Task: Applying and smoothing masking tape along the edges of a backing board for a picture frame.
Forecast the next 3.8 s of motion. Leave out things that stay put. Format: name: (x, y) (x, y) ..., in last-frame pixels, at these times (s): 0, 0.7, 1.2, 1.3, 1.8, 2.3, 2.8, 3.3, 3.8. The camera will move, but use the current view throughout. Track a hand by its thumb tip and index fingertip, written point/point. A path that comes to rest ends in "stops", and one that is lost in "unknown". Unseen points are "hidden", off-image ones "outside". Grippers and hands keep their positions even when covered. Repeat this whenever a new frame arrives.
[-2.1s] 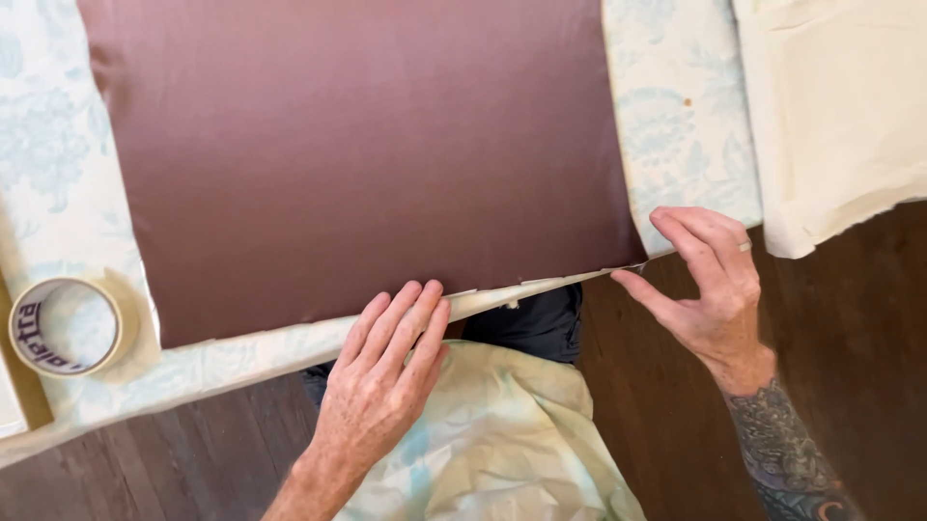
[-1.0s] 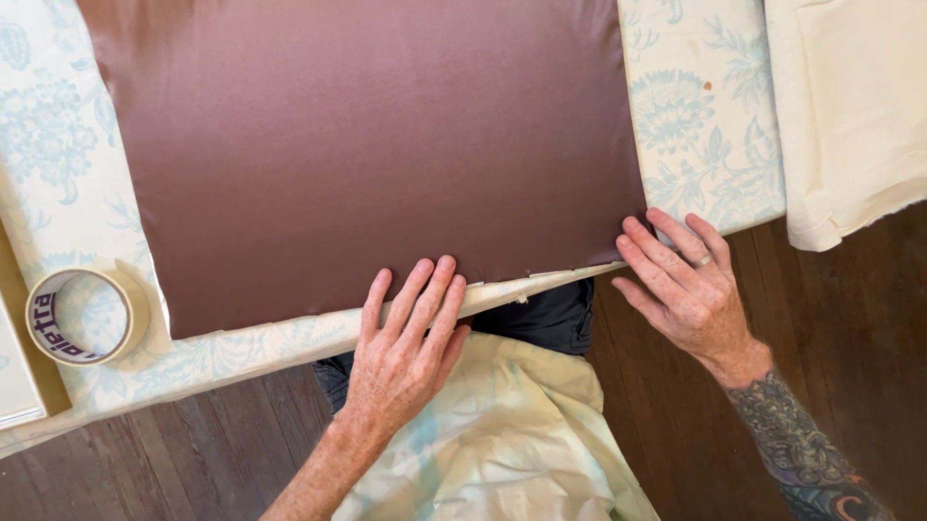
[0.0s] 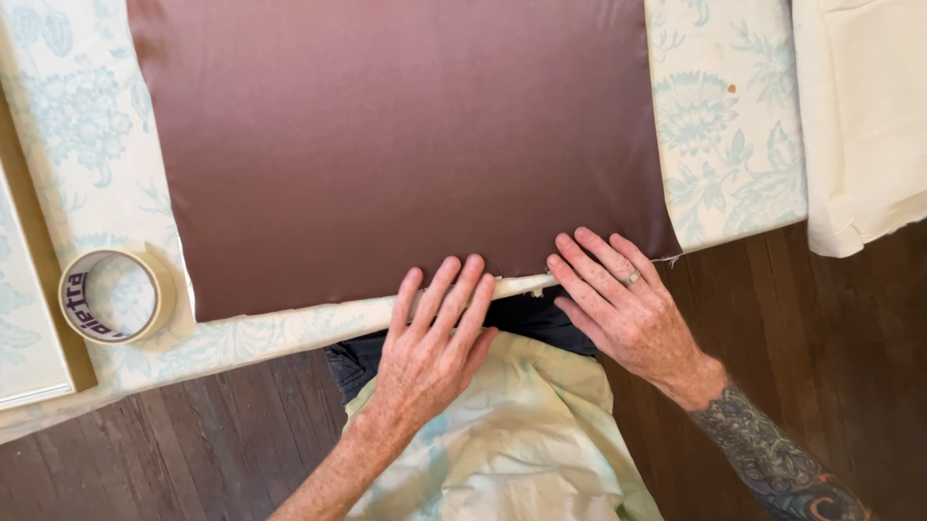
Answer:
left hand: (496, 322)/(490, 277) (324, 331)/(303, 308) (289, 341)/(240, 291) (284, 346)/(235, 293) (224, 345)/(180, 319) (242, 339)/(226, 319) (234, 335)/(178, 308) (240, 332)/(184, 294) (129, 115)/(86, 91)
right hand: (558, 295)/(549, 259) (563, 305)/(573, 259) (603, 298)/(623, 238) (601, 296)/(622, 238) (632, 282)/(660, 236) (640, 283)/(658, 241) (667, 284)/(702, 227) (651, 299)/(675, 235) (621, 107)/(680, 33)

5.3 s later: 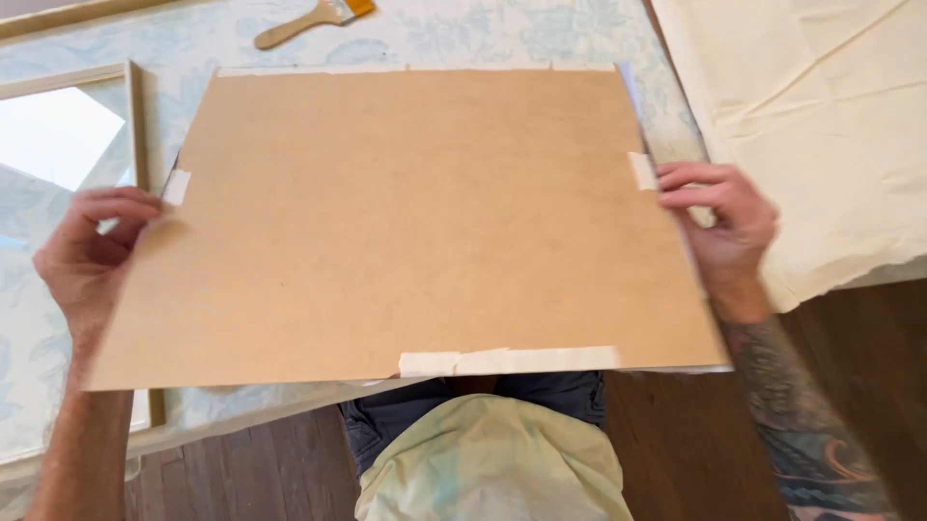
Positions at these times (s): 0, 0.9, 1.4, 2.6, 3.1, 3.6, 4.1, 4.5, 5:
backing board with mauve fabric front: (413, 214) (432, 184) (440, 172) (429, 177) (423, 176) stops
roll of masking tape: (202, 348) (202, 348) (202, 348) (202, 348) (202, 348) (202, 348) (254, 367) (352, 373) (364, 354)
left hand: (163, 217)/(147, 219) (204, 198)/(209, 181) (235, 275)/(252, 256) (222, 278)/(218, 260) (241, 267)/(230, 272) (262, 274)/(219, 256) (280, 395)/(267, 368) (364, 419)/(367, 402) (401, 376)/(402, 333)
right hand: (658, 193)/(666, 202) (645, 193)/(610, 190) (655, 189)/(632, 168) (644, 285)/(658, 244) (616, 281)/(635, 248) (616, 282)/(625, 248) (480, 338)/(471, 309) (387, 364)/(368, 336) (448, 337)/(448, 337)

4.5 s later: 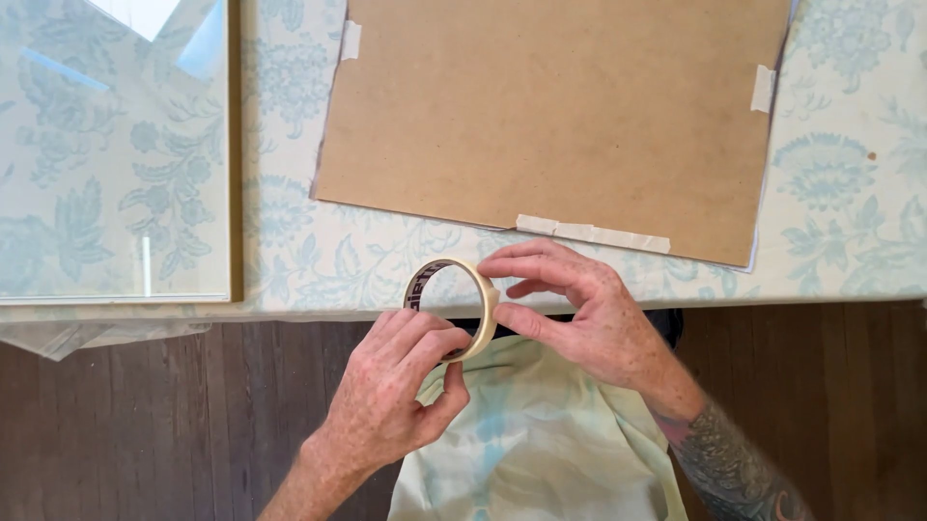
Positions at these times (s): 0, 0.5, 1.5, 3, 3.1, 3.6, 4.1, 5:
roll of masking tape: (449, 308) (466, 291) (486, 307) (331, 257) stops
short piece of masking tape: hidden (533, 299) hidden hidden (680, 322) (667, 291) (672, 272) (670, 281)
left hand: (455, 360)/(464, 345) (502, 323)/(510, 276) (522, 311)/(521, 312) (675, 332)/(666, 327) (676, 323)/(671, 318) (656, 294)/(651, 299) (660, 270)/(657, 266) (648, 229)/(680, 212)
right hand: (496, 310)/(479, 274) (561, 292)/(561, 292) (530, 310)/(530, 296) (668, 346)/(686, 309) (683, 329)/(688, 323) (682, 301)/(676, 300) (688, 281)/(688, 278) (681, 298)/(679, 288)

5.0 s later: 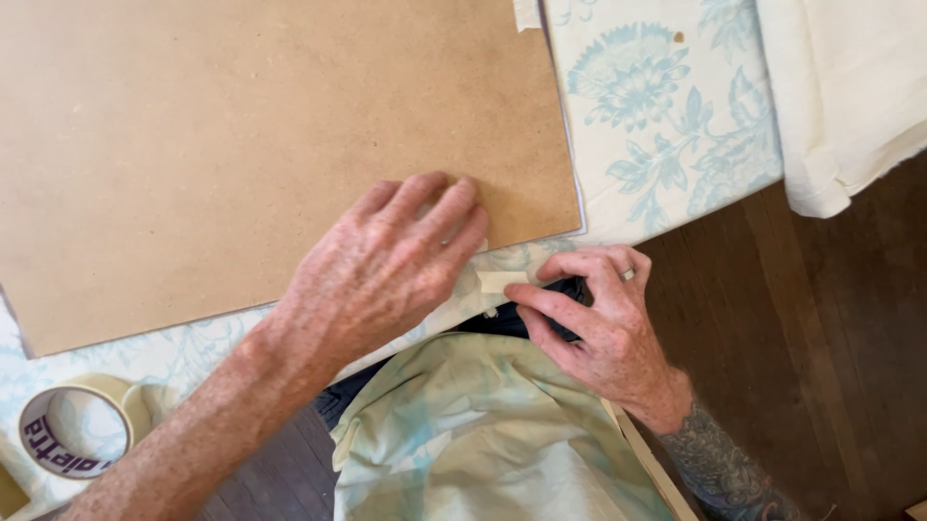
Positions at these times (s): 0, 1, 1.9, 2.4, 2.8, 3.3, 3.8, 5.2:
backing board with mauve fabric front: (268, 130) (268, 130) (268, 130) (268, 130) (247, 101) (254, 103) (263, 113) (247, 143)
short piece of masking tape: (501, 282) (476, 278) (553, 192) (562, 169) (569, 163) (606, 165) (644, 153) (562, 249)
left hand: (446, 240)/(472, 209) (428, 233)/(468, 224) outside outside (19, 339)/outside (52, 330)/(37, 316) (79, 332)/(14, 314) (492, 307)/(489, 264)
right hand: (521, 294)/(508, 291) (499, 285)/(479, 284) (549, 258)/(564, 210) (559, 228)/(568, 188) (559, 234)/(571, 186) (581, 241)/(608, 184) (594, 258)/(651, 172) (550, 274)/(558, 265)

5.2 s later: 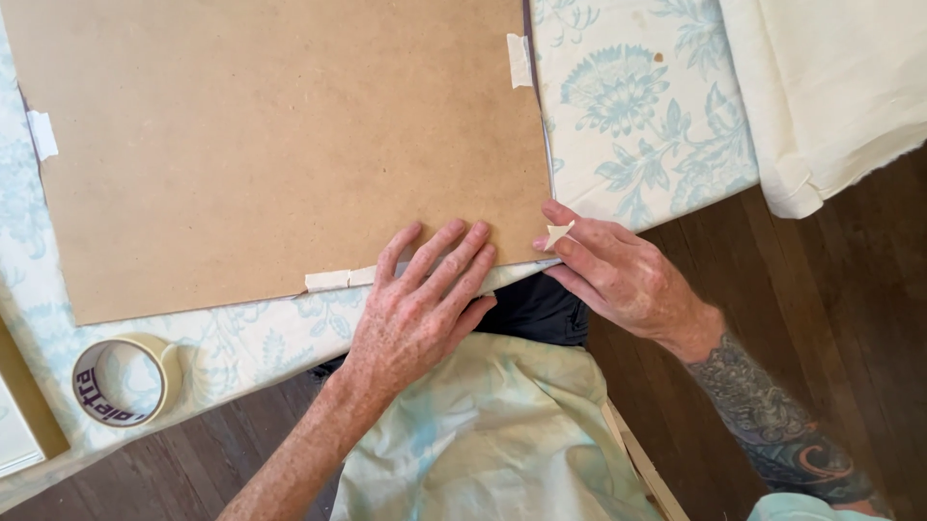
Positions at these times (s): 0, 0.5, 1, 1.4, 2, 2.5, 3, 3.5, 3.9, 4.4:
backing board with mauve fabric front: (293, 127) (293, 127) (293, 127) (293, 127) (292, 151) (307, 155) (322, 173) stops
short piece of masking tape: (558, 234) (558, 253) (573, 263) (575, 258) (583, 285) (606, 268) (611, 263) (529, 331) (524, 310) (522, 299)
left hand: (495, 289)/(492, 247) (492, 289)/(490, 253) (492, 283)/(489, 243) (498, 289)/(489, 253) (488, 286)/(497, 275) (487, 294)/(494, 280) (504, 296)/(505, 284) (517, 331)/(510, 326) (511, 313)/(506, 310) (510, 311)/(503, 300)
right hand: (549, 262)/(551, 242) (557, 264)/(556, 264) (549, 275)/(556, 270) (549, 266)/(558, 264) (552, 284)/(557, 292) (565, 275)/(590, 279) (580, 273)/(596, 268) (540, 343)/(535, 343) (539, 316)/(532, 312) (538, 303)/(537, 300)

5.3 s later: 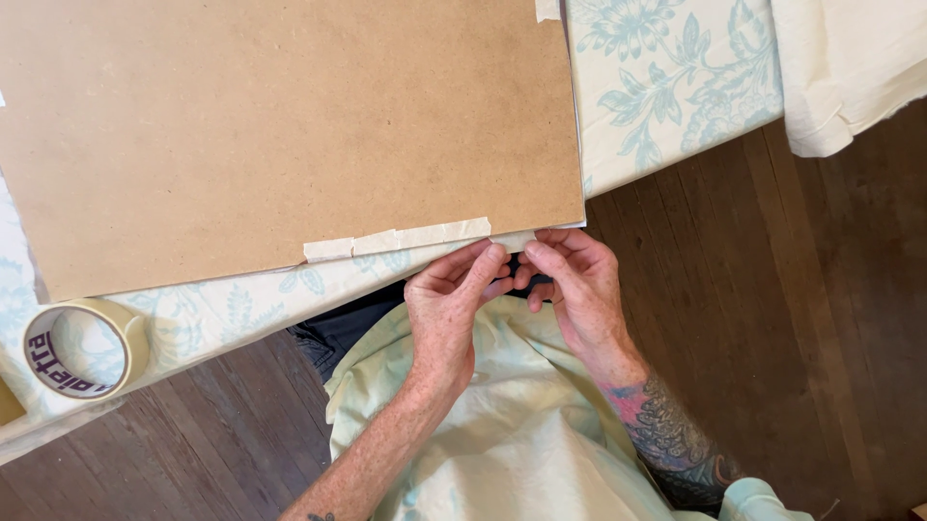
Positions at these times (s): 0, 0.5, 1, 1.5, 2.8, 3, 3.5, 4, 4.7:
left hand: (501, 249)/(493, 238) (503, 247)/(493, 238) (503, 248)/(494, 239) (501, 247)/(494, 237) (490, 248)/(499, 238) (474, 249)/(495, 241) (487, 272)/(502, 246) (506, 237)/(510, 217) (498, 223)/(506, 223)
right hand: (531, 245)/(528, 239) (533, 245)/(534, 235) (534, 244)/(534, 234) (536, 242)/(535, 233) (536, 246)/(527, 235) (535, 245)/(526, 234) (541, 245)/(529, 238) (544, 239)/(531, 241) (567, 244)/(532, 243)

